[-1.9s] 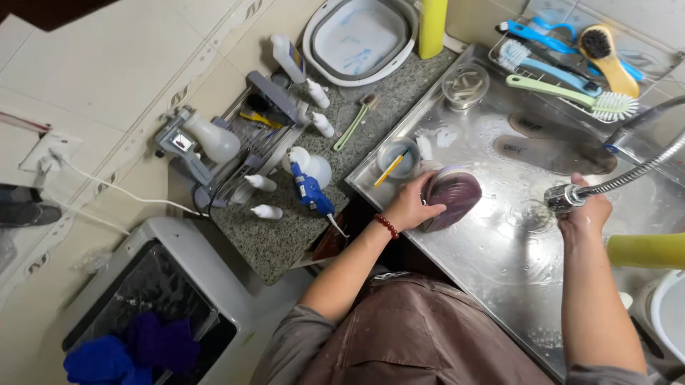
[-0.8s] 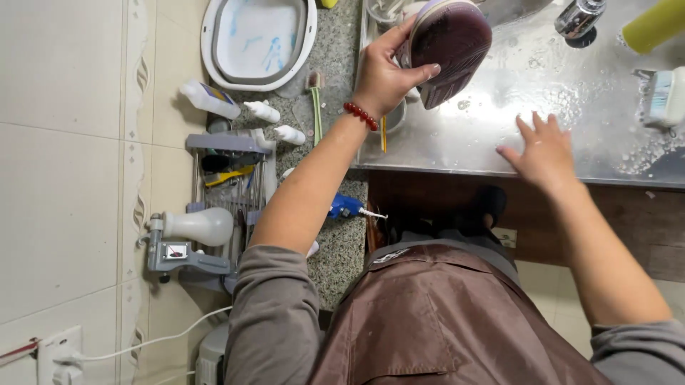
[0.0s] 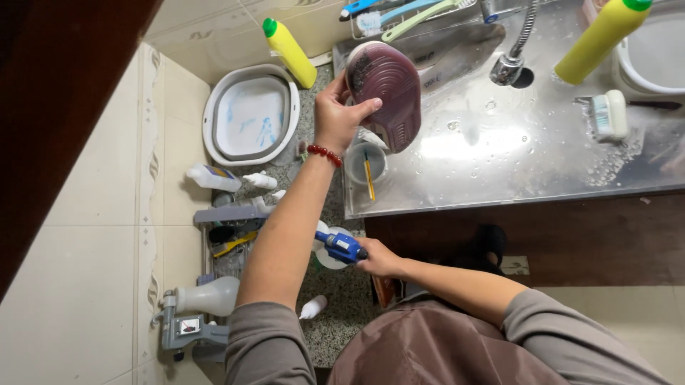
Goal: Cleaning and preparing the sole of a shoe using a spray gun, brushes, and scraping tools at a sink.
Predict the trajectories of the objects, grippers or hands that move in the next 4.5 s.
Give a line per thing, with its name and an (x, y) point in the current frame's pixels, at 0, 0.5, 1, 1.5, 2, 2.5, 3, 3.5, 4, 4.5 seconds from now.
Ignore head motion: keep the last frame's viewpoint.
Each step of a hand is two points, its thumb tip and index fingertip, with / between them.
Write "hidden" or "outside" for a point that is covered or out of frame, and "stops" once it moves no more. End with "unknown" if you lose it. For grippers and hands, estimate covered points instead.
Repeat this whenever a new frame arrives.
purple sneaker with maroon sole: (385, 94) (464, 107) (488, 157) (488, 157) (487, 155) (489, 154) (489, 154) (490, 154) (493, 148) (489, 149)
blue spray gun with white bottle: (340, 246) (567, 241) (645, 225) (645, 206) (641, 200) (631, 197) (635, 197) (639, 195) (642, 196) (646, 195)
left hand: (379, 102)/(367, 68) (469, 92)/(473, 52) (501, 150)/(491, 110) (483, 154)/(490, 121) (483, 153)/(492, 120) (486, 152)/(495, 119) (486, 152)/(495, 119) (487, 153)/(497, 120) (490, 151)/(501, 126) (486, 152)/(496, 113)
right hand: (355, 266)/(346, 244) (528, 271)/(537, 235) (600, 256)/(611, 247) (609, 244)/(615, 232) (603, 238)/(609, 216) (596, 234)/(603, 216) (600, 232)/(606, 214) (602, 231)/(608, 213) (601, 232)/(607, 212) (605, 233)/(613, 215)

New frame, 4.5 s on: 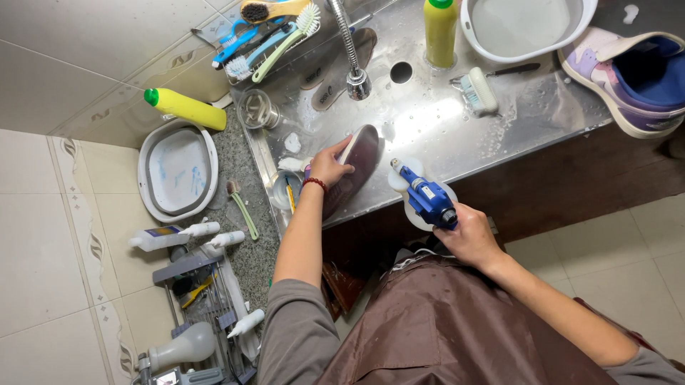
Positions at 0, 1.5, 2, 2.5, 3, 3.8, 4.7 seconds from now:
blue spray gun with white bottle: (427, 198) (432, 198) (462, 199) (500, 194) (457, 202) (444, 203) (446, 204)
left hand: (352, 171)/(349, 135) (349, 170)/(346, 135) (342, 174)/(337, 136) (343, 183)/(333, 147) (349, 175)/(352, 139) (353, 171)/(358, 136) (352, 170)/(357, 135)
right hand: (435, 228)/(437, 211) (440, 229)/(438, 211) (463, 231)/(461, 216) (494, 222)/(483, 203) (452, 232)/(454, 218) (442, 234)/(446, 230) (443, 234)/(451, 228)

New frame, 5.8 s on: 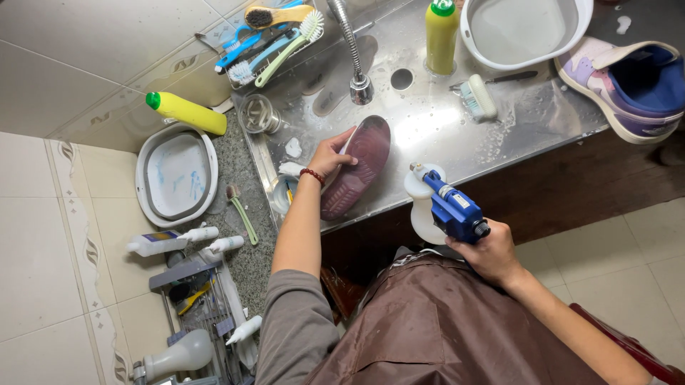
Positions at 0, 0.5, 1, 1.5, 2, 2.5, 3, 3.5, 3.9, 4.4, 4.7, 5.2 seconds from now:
purple sneaker with maroon sole: (358, 166) (359, 165) (355, 165) (341, 159) (338, 153) (346, 157) (356, 162) stops
blue spray gun with white bottle: (452, 207) (451, 207) (460, 201) (504, 211) (497, 204) (456, 201) (440, 204) (440, 202) (443, 204) (445, 205) stops
left hand: (354, 163)/(356, 128) (356, 162)/(357, 128) (350, 163)/(352, 128) (333, 165)/(330, 125) (331, 165)/(327, 127) (340, 166)/(338, 129) (352, 161)/(354, 127) stops
right hand: (448, 239)/(454, 231) (447, 238)/(452, 228) (456, 238)/(461, 230) (504, 245)/(487, 218) (506, 233)/(482, 208) (447, 240)/(448, 231) (436, 235)/(443, 221) (436, 230)/(441, 216) (438, 232)/(443, 218) (442, 233)/(445, 221) stops

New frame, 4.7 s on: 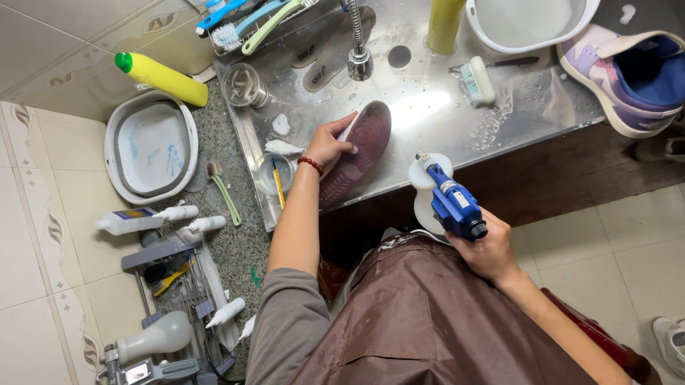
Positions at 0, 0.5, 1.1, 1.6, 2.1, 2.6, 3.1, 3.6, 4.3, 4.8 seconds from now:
purple sneaker with maroon sole: (359, 152) (358, 152) (358, 152) (358, 152) (349, 155) (347, 150) stops
blue spray gun with white bottle: (452, 203) (456, 201) (448, 205) (448, 204) (452, 199) (453, 196) (424, 199) (420, 204) (422, 208) (424, 208)
left hand: (353, 151)/(357, 114) (354, 152)/(358, 115) (354, 152)/(359, 116) (354, 153)/(360, 116) (343, 158)/(342, 119) (340, 160)/(333, 119) (348, 153)/(348, 119) (346, 153)/(347, 115) stops
right hand: (446, 230)/(452, 219) (449, 230)/(455, 218) (445, 236)/(451, 224) (444, 235)/(451, 225) (452, 233)/(459, 223) (460, 233)/(460, 225) (435, 229)/(439, 218) (429, 233)/(436, 219) stops

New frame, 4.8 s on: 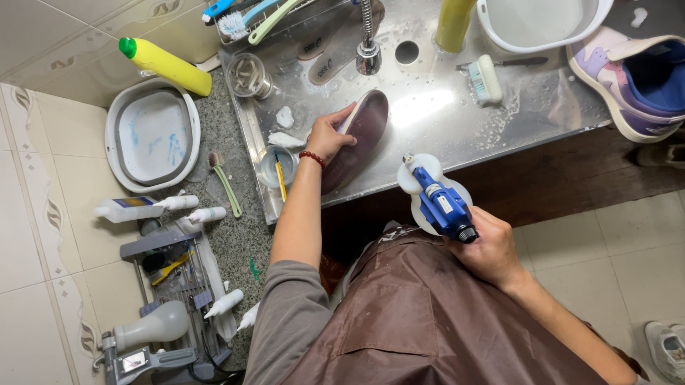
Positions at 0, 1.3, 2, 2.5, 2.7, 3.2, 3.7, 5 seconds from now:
purple sneaker with maroon sole: (356, 139) (358, 140) (328, 125) (232, 143) (216, 160) (257, 168) (294, 160) (336, 153)
blue spray gun with white bottle: (439, 204) (454, 201) (414, 201) (218, 314) (177, 329) (174, 329) (188, 312) (188, 312)
left hand: (354, 143)/(356, 104) (355, 144)/(358, 105) (328, 137)/(305, 96) (237, 151)/(186, 121) (231, 175)/(166, 150) (272, 190)/(226, 154) (296, 163)/(256, 127) (195, 188)/(179, 172)
right hand: (443, 231)/(450, 218) (451, 229)/(459, 217) (446, 227)/(446, 210) (299, 301)/(270, 283) (277, 324)/(257, 309) (242, 325)/(223, 300) (327, 262)/(324, 249) (341, 164)/(366, 131)

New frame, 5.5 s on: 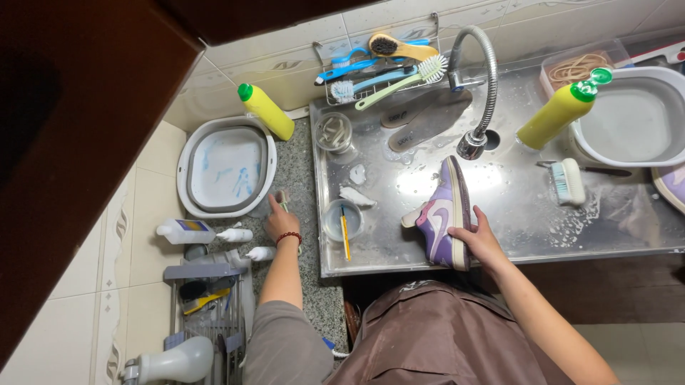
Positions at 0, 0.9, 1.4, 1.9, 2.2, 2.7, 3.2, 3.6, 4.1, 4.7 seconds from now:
purple sneaker with maroon sole: (446, 216) (445, 219) (447, 214) (448, 213) (448, 214) (448, 214) (447, 219) (459, 215) (452, 211) (439, 229)
light blue brush with white bristles: (367, 83) (367, 83) (366, 83) (364, 76) (369, 76) (356, 81) (471, 200) (483, 89) (490, 70) (484, 154)
left hand: (288, 211)/(270, 195) (353, 99)/(348, 82) (350, 97)/(341, 86) (339, 76)/(330, 68) (341, 87)/(332, 69) (343, 106)/(335, 88) (453, 206)/(443, 175) (475, 209)/(455, 167) (468, 211)/(464, 161) (464, 210)/(454, 179)
right hand: (452, 229)/(478, 206) (465, 233)/(484, 209) (470, 231)/(471, 218) (469, 230)/(470, 219) (476, 232)/(477, 222) (490, 231)/(489, 222) (490, 216)/(485, 204) (490, 96)/(485, 101) (495, 77)/(492, 80) (501, 161)/(494, 159)

